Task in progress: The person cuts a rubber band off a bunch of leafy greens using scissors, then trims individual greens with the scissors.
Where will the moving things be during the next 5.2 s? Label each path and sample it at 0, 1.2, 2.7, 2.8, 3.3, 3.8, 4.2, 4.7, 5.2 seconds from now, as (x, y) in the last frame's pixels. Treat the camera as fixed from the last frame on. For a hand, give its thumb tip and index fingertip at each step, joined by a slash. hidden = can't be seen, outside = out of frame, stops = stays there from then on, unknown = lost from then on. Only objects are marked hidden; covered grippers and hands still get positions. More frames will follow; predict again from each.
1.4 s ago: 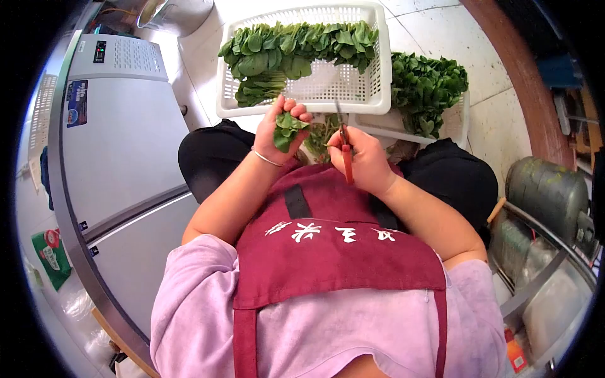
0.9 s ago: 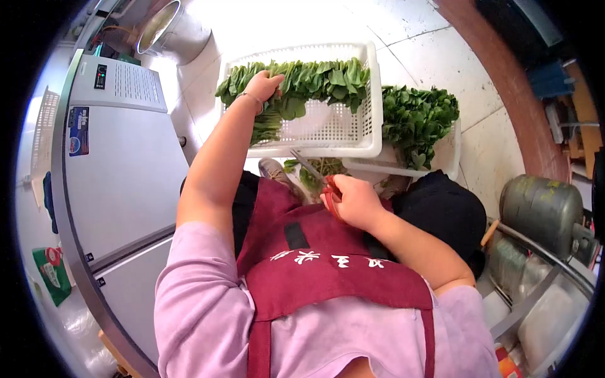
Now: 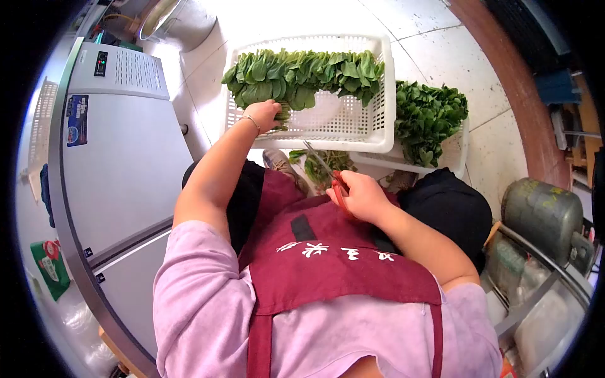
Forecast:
red-handled scissors: (332, 176) (330, 179) (378, 147) (382, 148) (379, 155) (357, 168) (340, 192) (335, 200) (341, 185)
bunch of leafy greens: (277, 116) (274, 118) (335, 189) (334, 188) (321, 193) (297, 174) (287, 181) (284, 194) (274, 134)
left hand: (275, 120)/(278, 112) (273, 128)/(277, 112) (344, 163)/(355, 166) (337, 159)/(349, 157) (336, 175)/(336, 173) (318, 164)/(315, 160) (307, 177)/(302, 168) (301, 189)/(301, 183) (290, 125)/(289, 118)
right hand: (330, 190)/(339, 187) (329, 191)/(337, 188) (357, 161)/(354, 160) (364, 156)/(357, 155) (363, 174)/(348, 161) (341, 175)/(348, 173) (326, 200)/(342, 209) (322, 205)/(344, 222) (330, 201)/(342, 196)

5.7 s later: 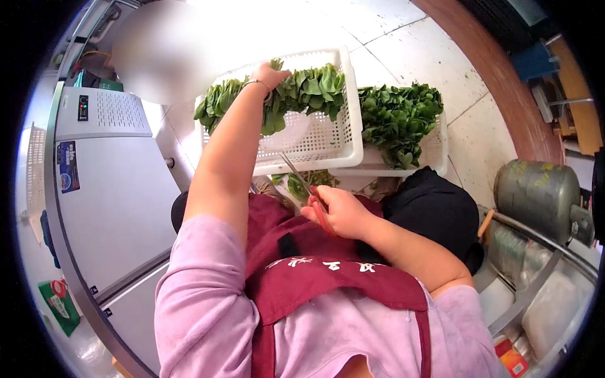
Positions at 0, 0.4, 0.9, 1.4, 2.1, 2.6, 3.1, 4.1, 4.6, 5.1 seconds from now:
red-handled scissors: (311, 195) (341, 170) (327, 171) (316, 210) (307, 225) (308, 219) (316, 184) (325, 185) (321, 180) (324, 194)
bunch of leafy greens: (275, 79) (278, 144) (280, 203) (270, 205) (270, 222) (272, 223) (291, 207) (261, 140) (272, 89) hidden
left hand: (288, 75)/(272, 72) (277, 116)/(291, 113) (294, 193)/(299, 181) (290, 200)/(290, 189) (286, 220)/(287, 216) (291, 219)/(288, 222) (286, 179)/(298, 179) (261, 114)/(268, 117) (285, 67)/(264, 72) (131, 143)/(208, 87)
right hand: (301, 213)/(318, 205) (324, 169)/(322, 175) (311, 185)/(315, 184) (305, 232)/(322, 215) (299, 242)/(323, 235) (299, 235)/(323, 230) (302, 197)/(311, 202) (312, 198)/(316, 197) (313, 195)/(320, 193) (309, 192)/(316, 192)

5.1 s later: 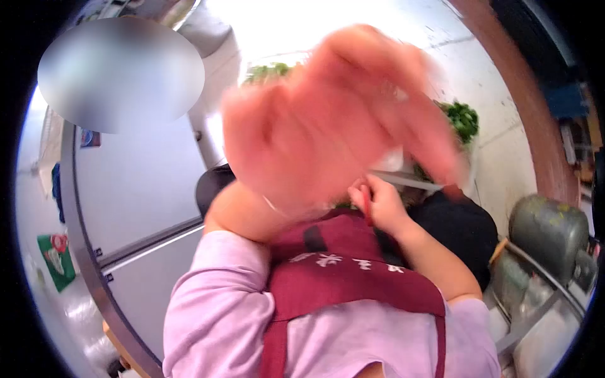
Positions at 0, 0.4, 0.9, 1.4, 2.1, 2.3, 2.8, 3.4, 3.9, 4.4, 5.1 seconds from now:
red-handled scissors: (366, 195) (357, 182) (362, 184) (358, 189) (354, 185) (353, 185) (352, 187) (349, 188) (363, 176) stops
bunch of leafy greens: (273, 135) (273, 135) (273, 135) (273, 135) (273, 128) (273, 129) (277, 132) (280, 131) (286, 156) (333, 213) (330, 217)
left hand: (253, 88)/(409, 70) outside outside (288, 125)/(294, 114) (293, 131)/(291, 123) (288, 133)/(287, 126) (288, 142)/(286, 125) (287, 141)/(290, 128) (274, 127)/(291, 121) (351, 206)/(341, 187) (353, 210)/(350, 161)
right hand: (352, 190)/(357, 190) (347, 196)/(354, 196) (349, 197)/(358, 197) (349, 200)/(358, 198) (343, 196)/(351, 191) (343, 197)/(351, 193) (344, 198)/(352, 195) (342, 199)/(351, 197) (348, 186)/(354, 186) (341, 203)/(358, 180) (347, 199)/(351, 182)

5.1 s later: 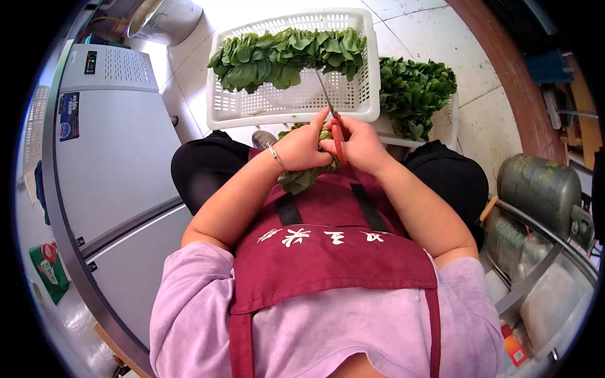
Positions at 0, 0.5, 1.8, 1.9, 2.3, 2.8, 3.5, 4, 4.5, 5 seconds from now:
red-handled scissors: (335, 121) (342, 113) (322, 164) (322, 161) (323, 160) (322, 163) (319, 168) (318, 166) (319, 165) (343, 131)
bunch of leafy greens: (307, 164) (322, 153) (290, 149) (291, 148) (291, 149) (292, 151) (295, 157) (294, 158) (299, 157) (266, 149)
left hand: (331, 157)/(324, 110) (326, 156)/(322, 126) (299, 148)/(288, 134) (299, 148)/(289, 133) unknown
right hand: (323, 144)/(326, 128) (325, 135)/(332, 124) (311, 184)/(333, 179) (311, 180)/(333, 177) (312, 179)/(342, 181) (311, 177)/(342, 183) (309, 174)/(325, 187) (308, 173)/(325, 187) (309, 173)/(329, 189) (329, 136)/(331, 148)

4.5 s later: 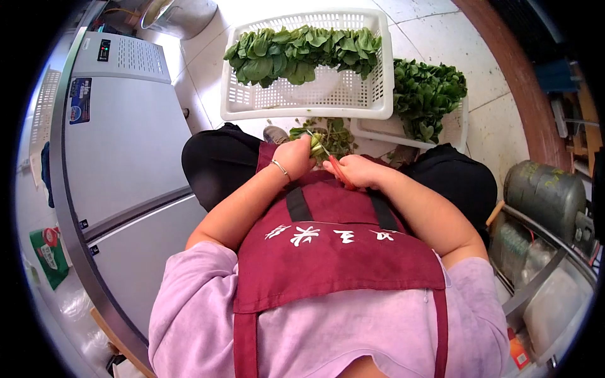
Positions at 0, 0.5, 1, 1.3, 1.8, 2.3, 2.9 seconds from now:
red-handled scissors: (332, 159) (358, 125) (341, 140) (349, 133) (344, 138) stops
bunch of leafy greens: (312, 150) (282, 138) (337, 81) (339, 89) (344, 91) stops
left hand: (311, 161)/(304, 148) (277, 114)/(285, 112) (348, 71)/(341, 76) (349, 81)/(334, 79) (337, 80)/(333, 84) (330, 85)/(322, 88) (325, 78)/(318, 84)
right hand: (323, 165)/(341, 184) (345, 129)/(345, 141) (333, 158)/(342, 151) (340, 150)/(351, 146) (335, 150)/(347, 145) stops

